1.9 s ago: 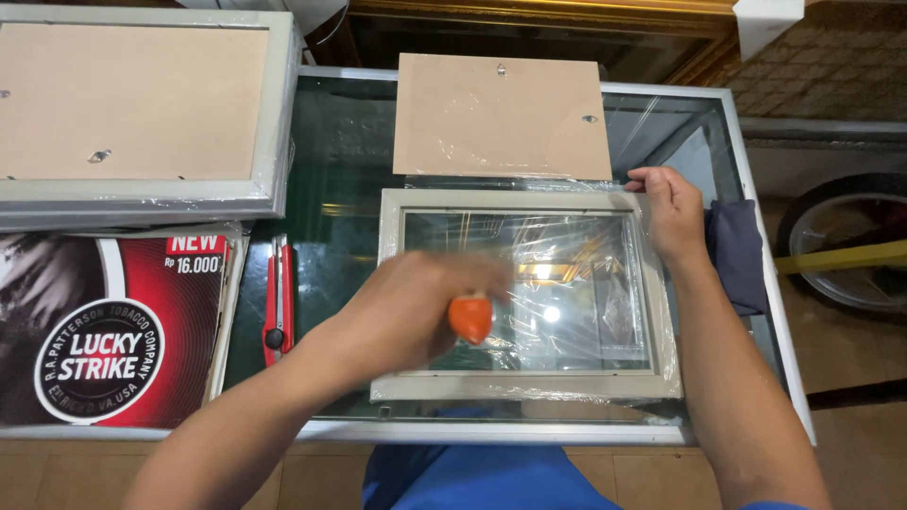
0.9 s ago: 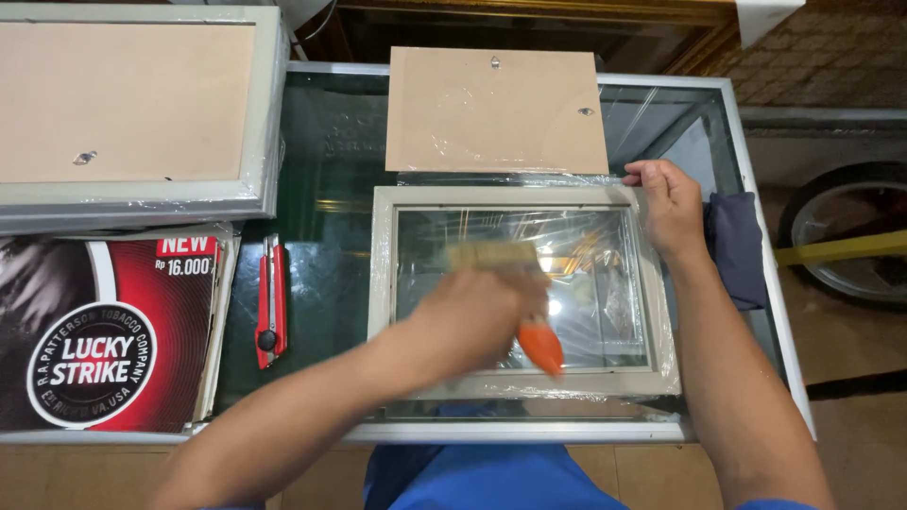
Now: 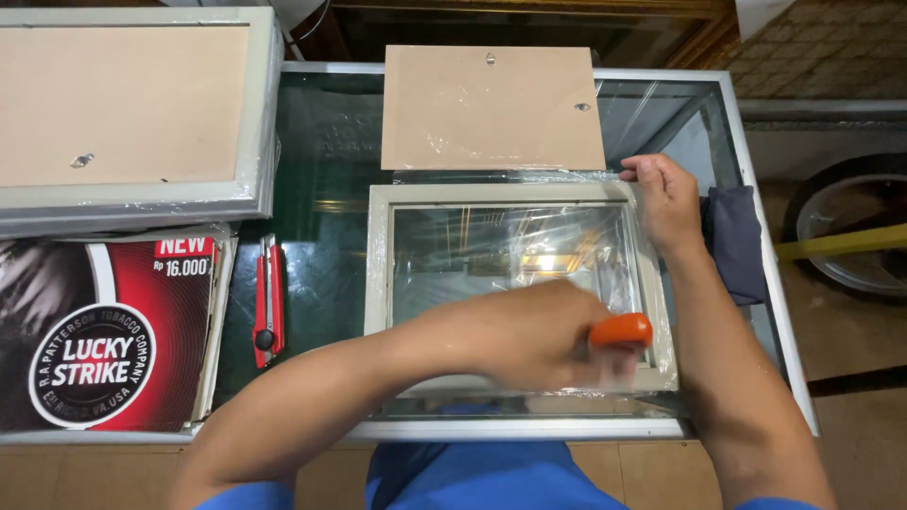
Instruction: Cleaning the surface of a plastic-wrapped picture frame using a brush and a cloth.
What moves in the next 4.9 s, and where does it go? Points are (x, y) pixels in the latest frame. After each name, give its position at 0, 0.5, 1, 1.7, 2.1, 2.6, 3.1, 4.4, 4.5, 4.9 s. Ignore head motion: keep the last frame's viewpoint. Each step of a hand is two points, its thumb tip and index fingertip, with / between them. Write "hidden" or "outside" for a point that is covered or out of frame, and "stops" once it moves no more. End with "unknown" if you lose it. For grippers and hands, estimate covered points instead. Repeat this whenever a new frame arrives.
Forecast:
paintbrush with orange-tipped handle: (615, 344) (656, 375) (632, 287) (643, 266) (667, 327) (406, 305) (522, 190) (404, 229) (394, 130) (496, 321)
left hand: (620, 374)/(598, 372) (618, 382)/(641, 384) (622, 299)/(643, 310) (642, 271)/(663, 278) (697, 345)/(701, 343) (416, 304)/(421, 298) (543, 187)/(537, 170) (406, 245)/(431, 229) (402, 150)/(424, 136) (499, 334)/(513, 328)
right hand: (643, 161)/(622, 166) (645, 159)/(624, 166) (687, 151)/(636, 159) (727, 151)/(654, 148) (724, 150)/(653, 147) (703, 147)/(647, 149) (699, 147)/(644, 152) (690, 150)/(644, 153) stops

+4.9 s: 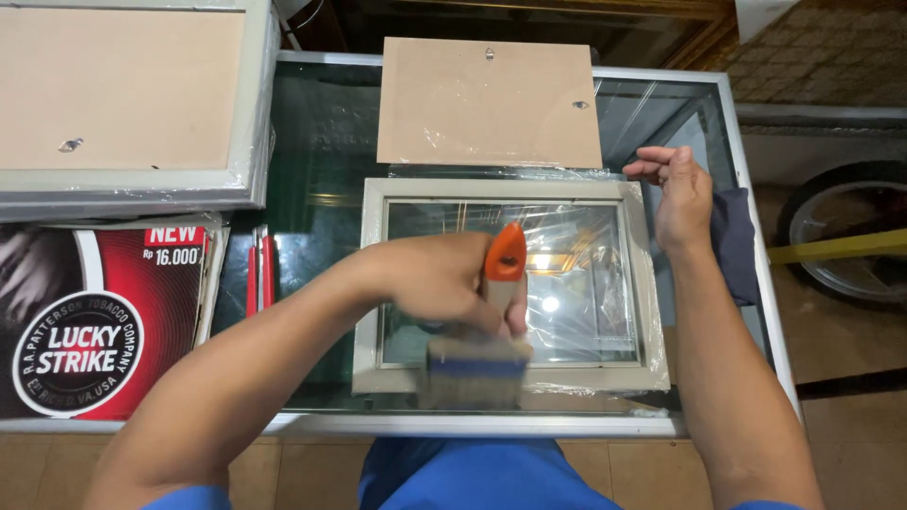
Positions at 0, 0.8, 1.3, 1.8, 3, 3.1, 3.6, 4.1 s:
paintbrush with orange-tipped handle: (492, 319) (558, 212) (641, 320) (606, 149) (631, 192) (692, 182) (474, 264) (521, 301)
left hand: (494, 332)/(509, 326) (573, 198)/(577, 206) (658, 345)/(659, 328) (594, 173)/(616, 153) (381, 173)/(376, 174) (382, 173)/(378, 174) (378, 168)/(374, 173) (376, 165)/(371, 172)
right hand: (687, 150)/(642, 154) (684, 150)/(636, 154) (690, 146)/(638, 150) (615, 207)/(656, 121) (587, 248)/(605, 179) (661, 238)/(672, 172) (445, 322)/(451, 251) (456, 361)/(475, 277)

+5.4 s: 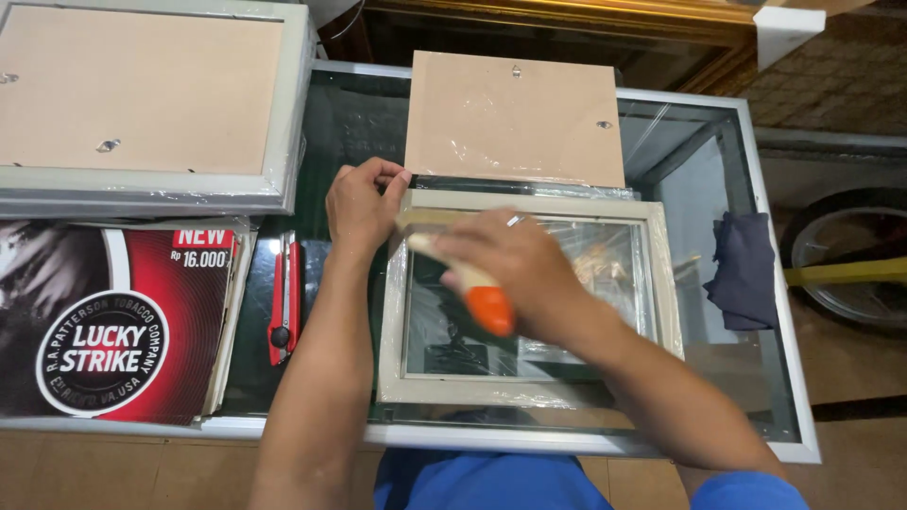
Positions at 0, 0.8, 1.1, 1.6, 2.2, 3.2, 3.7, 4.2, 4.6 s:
paintbrush with orange-tipped handle: (461, 266) (501, 244) (542, 412) (527, 325) (575, 280) (666, 250) (675, 379) (638, 311) (598, 172)
right hand: (450, 277)/(438, 242) (499, 278)/(494, 244) (560, 455)/(548, 431) (550, 385)/(533, 362) (604, 327)/(552, 287) (701, 283)/(673, 263) (712, 406)/(679, 397) (671, 344)/(632, 322) (604, 214)/(603, 172)

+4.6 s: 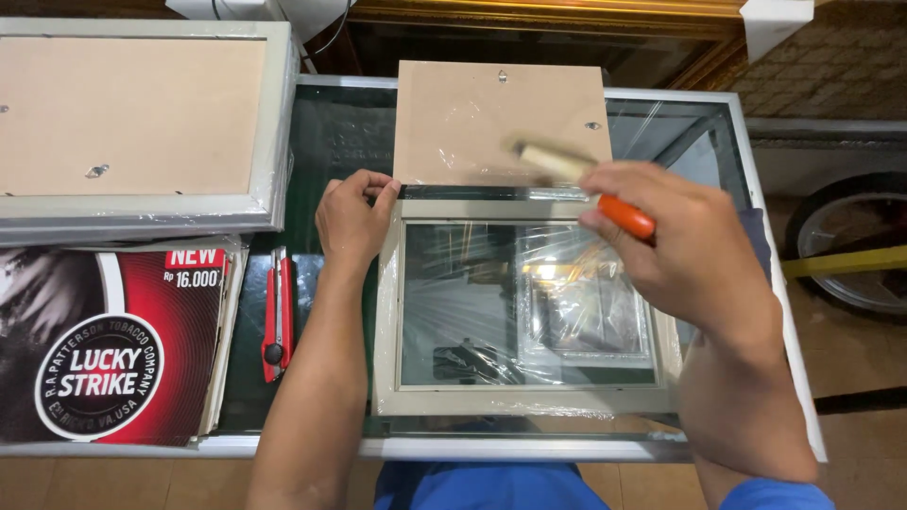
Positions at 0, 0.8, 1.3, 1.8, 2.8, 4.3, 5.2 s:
paintbrush with orange-tipped handle: (581, 178) (465, 232) (493, 383) (478, 325) (579, 194) (707, 157) (738, 185)
right hand: (589, 220)/(585, 178) (485, 282)/(472, 252) (533, 375)/(504, 369) (499, 366)/(469, 342) (594, 207)/(592, 180) (725, 166)/(727, 148) (776, 201)/(777, 196)

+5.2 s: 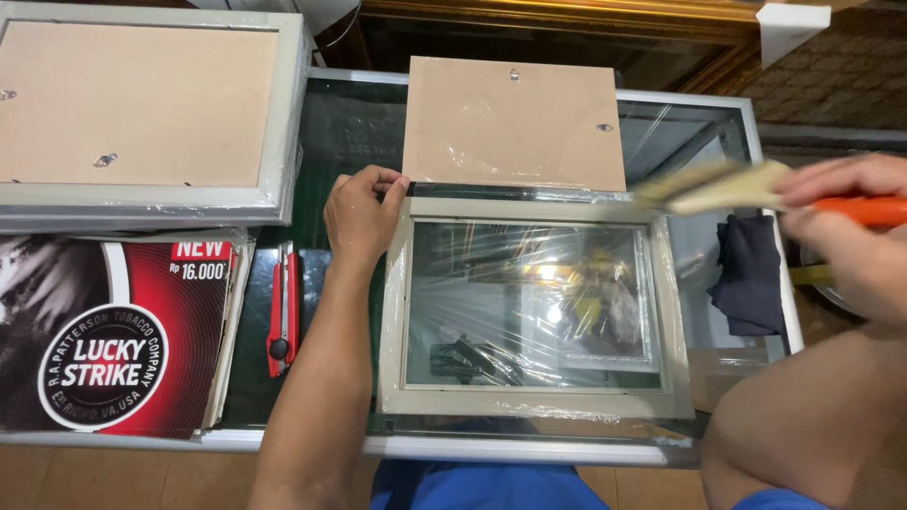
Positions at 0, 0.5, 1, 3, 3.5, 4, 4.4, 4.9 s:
paintbrush with orange-tipped handle: (758, 191) (570, 280) (601, 285) (601, 285) (547, 284) (494, 191) (490, 470) (493, 260)
right hand: (797, 208)/(798, 203) (623, 302)/(617, 302) (666, 360)/(664, 319) (646, 315)/(619, 296) (589, 316)/(565, 301) (506, 260)/(498, 253) (547, 503)/(538, 505) (527, 296)/(536, 293)

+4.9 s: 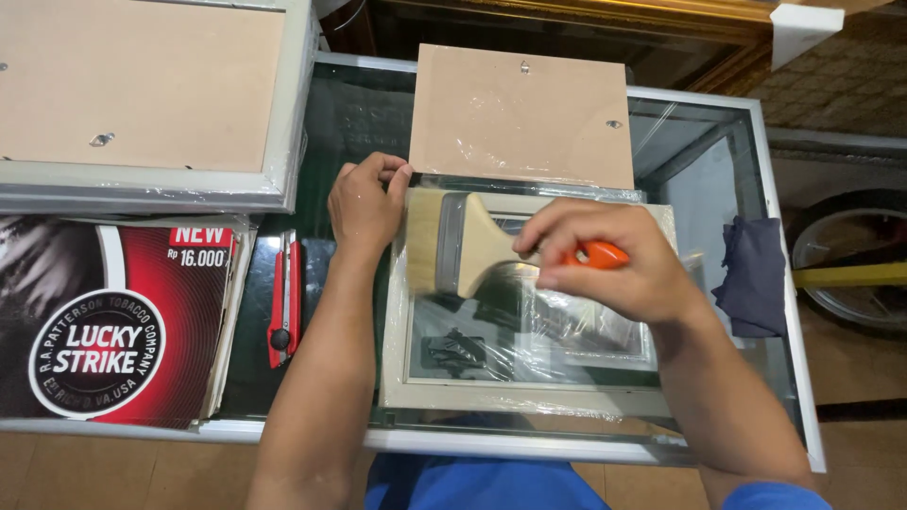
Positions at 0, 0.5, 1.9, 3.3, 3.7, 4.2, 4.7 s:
paintbrush with orange-tipped handle: (503, 248) (668, 228) (570, 298) (674, 281) (642, 178) (574, 205) (544, 333)
right hand: (537, 285)/(546, 283) (702, 210)/(694, 200) (615, 337)/(612, 333) (744, 289)/(726, 275) (648, 218)/(646, 193) (587, 236)/(579, 215) (578, 345)/(556, 335)

